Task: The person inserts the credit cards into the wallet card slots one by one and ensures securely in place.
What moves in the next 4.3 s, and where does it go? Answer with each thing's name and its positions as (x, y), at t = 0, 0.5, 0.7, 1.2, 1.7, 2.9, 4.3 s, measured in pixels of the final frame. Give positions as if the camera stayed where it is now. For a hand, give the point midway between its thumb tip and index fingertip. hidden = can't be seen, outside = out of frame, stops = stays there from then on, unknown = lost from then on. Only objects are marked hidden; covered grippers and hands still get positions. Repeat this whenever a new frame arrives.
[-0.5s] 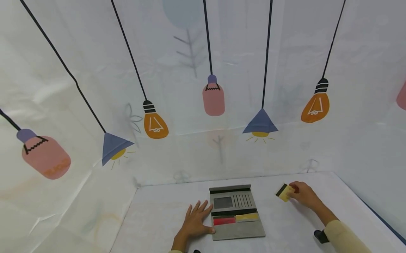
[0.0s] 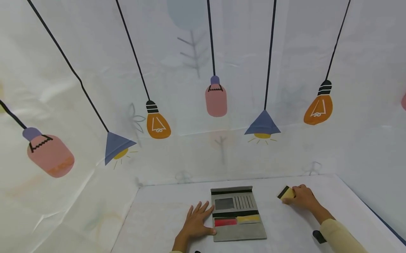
gold card with black stripe: (287, 194) (285, 194) (286, 194) (286, 195) (281, 198) (250, 211) (249, 215)
right hand: (292, 198) (292, 198) (292, 198) (294, 190) (288, 193) (257, 210) (255, 213)

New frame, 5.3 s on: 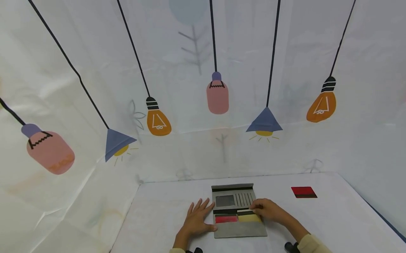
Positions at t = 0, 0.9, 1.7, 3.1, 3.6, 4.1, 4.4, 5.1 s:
right hand: (254, 214) (253, 220) (251, 230) (255, 219) (252, 220) (253, 220) (253, 220) (279, 204)

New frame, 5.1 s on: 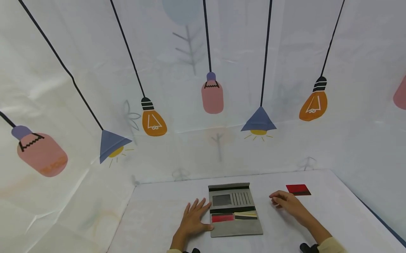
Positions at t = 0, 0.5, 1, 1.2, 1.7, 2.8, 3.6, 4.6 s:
red card with black stripe: (298, 190) (298, 190) (298, 190) (298, 190) (298, 190) (298, 195) (298, 194) (283, 193)
right hand: (274, 202) (295, 191) (305, 188) (306, 190) (306, 194) (307, 200) (308, 195) (291, 193)

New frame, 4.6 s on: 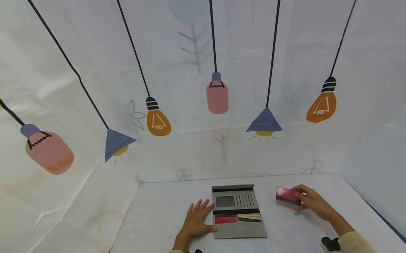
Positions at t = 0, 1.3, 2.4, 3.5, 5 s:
red card with black stripe: (289, 196) (263, 196) (261, 197) stops
right hand: (297, 196) (269, 193) (267, 193) (270, 196) (262, 199)

